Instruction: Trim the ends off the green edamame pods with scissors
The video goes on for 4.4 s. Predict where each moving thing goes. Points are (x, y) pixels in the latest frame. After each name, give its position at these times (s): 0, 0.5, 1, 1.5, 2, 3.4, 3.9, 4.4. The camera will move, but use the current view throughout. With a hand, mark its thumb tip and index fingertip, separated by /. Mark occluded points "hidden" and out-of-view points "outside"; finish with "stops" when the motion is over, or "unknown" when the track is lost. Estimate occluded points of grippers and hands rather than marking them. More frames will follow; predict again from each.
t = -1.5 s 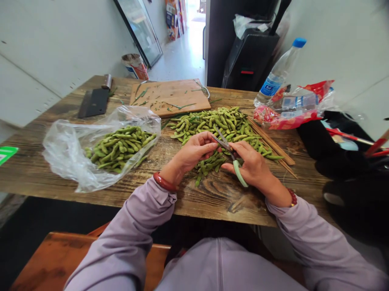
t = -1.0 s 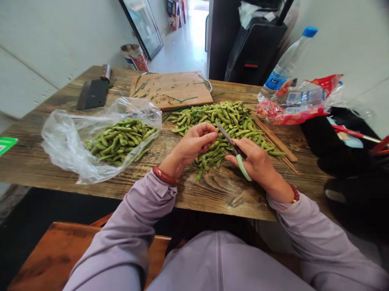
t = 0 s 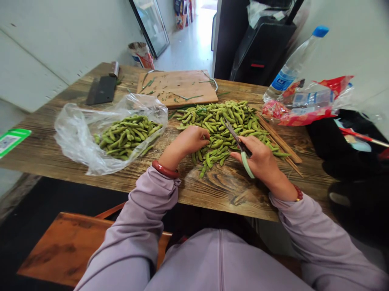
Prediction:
green edamame pod: (206, 138) (214, 130) (220, 136) (222, 137) (220, 137) (220, 132) (209, 129) hidden
left hand: (206, 142)/(209, 143) (220, 130)/(215, 131) (229, 138)/(226, 138) (234, 139)/(231, 141) (230, 141)/(228, 140) (227, 135)/(221, 135) (220, 123)/(213, 128) (219, 137)/(218, 138)

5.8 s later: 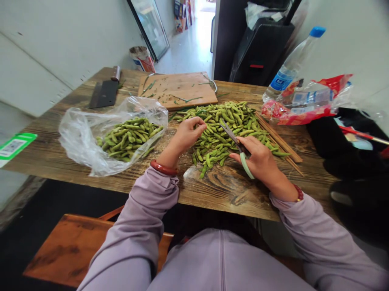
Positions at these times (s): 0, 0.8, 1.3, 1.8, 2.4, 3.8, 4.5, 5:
green edamame pod: hidden hidden (202, 134) (214, 130) (218, 138) (218, 138) (219, 132) (219, 138)
left hand: (207, 127)/(205, 130) (204, 136)/(202, 140) (200, 139)/(202, 140) (219, 132)/(216, 134) (231, 141)/(227, 144) (229, 143)/(226, 144) (225, 134)/(217, 133) (231, 140)/(225, 141)
right hand: (231, 154)/(231, 139) (231, 155)/(231, 140) (230, 155)/(231, 141) (231, 154)/(232, 139) (227, 159)/(227, 143) (229, 159)/(227, 146) (229, 156)/(230, 138) (228, 158)/(228, 143)

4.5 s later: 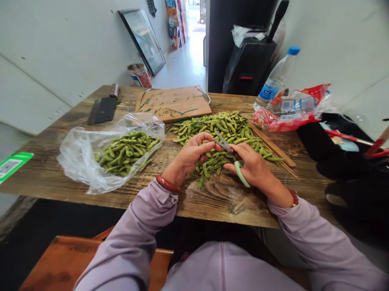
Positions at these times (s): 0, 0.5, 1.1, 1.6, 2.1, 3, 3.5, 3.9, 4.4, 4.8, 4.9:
green edamame pod: (214, 143) (214, 148) (212, 146) (198, 146) hidden hidden hidden hidden hidden hidden hidden
left hand: (219, 145)/(213, 144) (226, 150)/(221, 151) (222, 146)/(217, 149) (207, 137)/(205, 140) (203, 150)/(204, 150) (215, 145)/(214, 145) (214, 141)/(214, 143) (210, 138)/(212, 139) (210, 142)/(214, 138) (212, 142)/(215, 138) (214, 144)/(216, 140)
right hand: (225, 165)/(226, 147) (224, 167)/(224, 153) (225, 167)/(223, 153) (229, 161)/(229, 147) (228, 162)/(227, 149) (228, 162)/(227, 149) (227, 164)/(226, 151) (227, 166)/(224, 154) stops

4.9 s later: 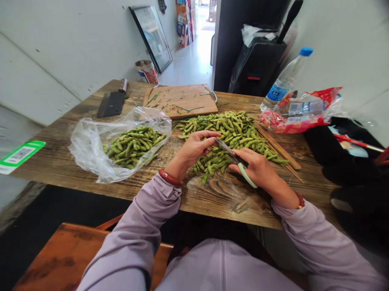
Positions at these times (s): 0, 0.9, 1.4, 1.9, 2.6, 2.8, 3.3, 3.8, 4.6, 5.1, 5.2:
scissors with pale green handles: (233, 155) (234, 154) (234, 154) (235, 154) (238, 152) (238, 151) (238, 151) (238, 151) (243, 144) (241, 149) (241, 148)
green edamame pod: (213, 141) (218, 145) (219, 147) (219, 147) (218, 141) (217, 139) (220, 144) (220, 145) (197, 139) hidden hidden
left hand: (220, 141)/(222, 138) (227, 149)/(228, 148) (231, 149)/(231, 152) (230, 150)/(231, 151) (225, 144)/(220, 145) (223, 141)/(217, 141) (227, 146)/(220, 146) (228, 147)/(222, 148) (205, 131)/(198, 133) (141, 120)/(140, 118) (145, 121)/(145, 120)
right hand: (231, 165)/(229, 154) (231, 164)/(230, 150) (229, 166)/(228, 150) (230, 165)/(228, 151) (231, 162)/(231, 148) (231, 163)/(232, 146) (230, 164)/(231, 147) (231, 163)/(232, 149) (236, 155)/(238, 143) (234, 159)/(236, 146) (234, 159)/(235, 146)

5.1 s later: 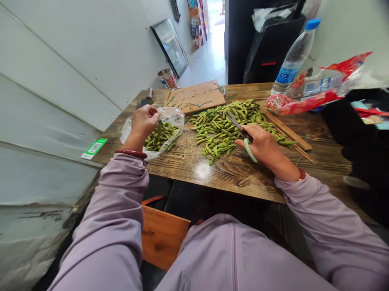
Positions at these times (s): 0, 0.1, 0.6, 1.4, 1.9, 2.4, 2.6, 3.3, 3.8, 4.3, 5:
scissors with pale green handles: (242, 132) (241, 131) (243, 131) (246, 130) (247, 130) (244, 132) (244, 131) (242, 134) (239, 135) (237, 138) (236, 137)
left hand: (160, 115)/(160, 114) (163, 116)/(163, 116) (216, 160)/(222, 148) (218, 130)/(220, 128) (225, 157)/(225, 159) (222, 133)/(225, 135) (226, 141)/(230, 139) (223, 133)/(224, 133) (223, 130)/(220, 130) (228, 131)/(229, 132) (230, 135)/(231, 135)
right hand: (235, 141)/(237, 130) (235, 142)/(237, 130) (236, 139)/(238, 129) (238, 138)/(239, 126) (239, 138)/(240, 127) (237, 139)/(239, 129) (237, 140)/(238, 129) (236, 141)/(237, 131) (235, 143)/(234, 132) (234, 147)/(232, 133) (232, 148)/(230, 134)

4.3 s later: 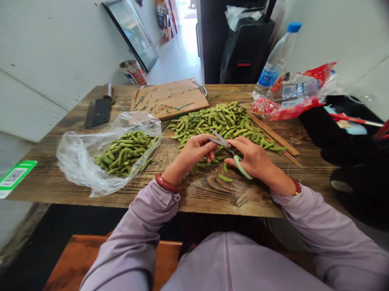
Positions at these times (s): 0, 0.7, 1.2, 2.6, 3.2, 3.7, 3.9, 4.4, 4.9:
green edamame pod: (213, 144) (214, 146) (214, 146) (207, 138) hidden hidden hidden hidden hidden
left hand: (222, 145)/(222, 144) (224, 148)/(224, 147) (222, 148)/(222, 148) (214, 138)/(210, 137) (210, 143)/(211, 144) (207, 149)/(210, 150) (207, 148)/(209, 149) (218, 144)/(218, 144) (222, 149)/(222, 149)

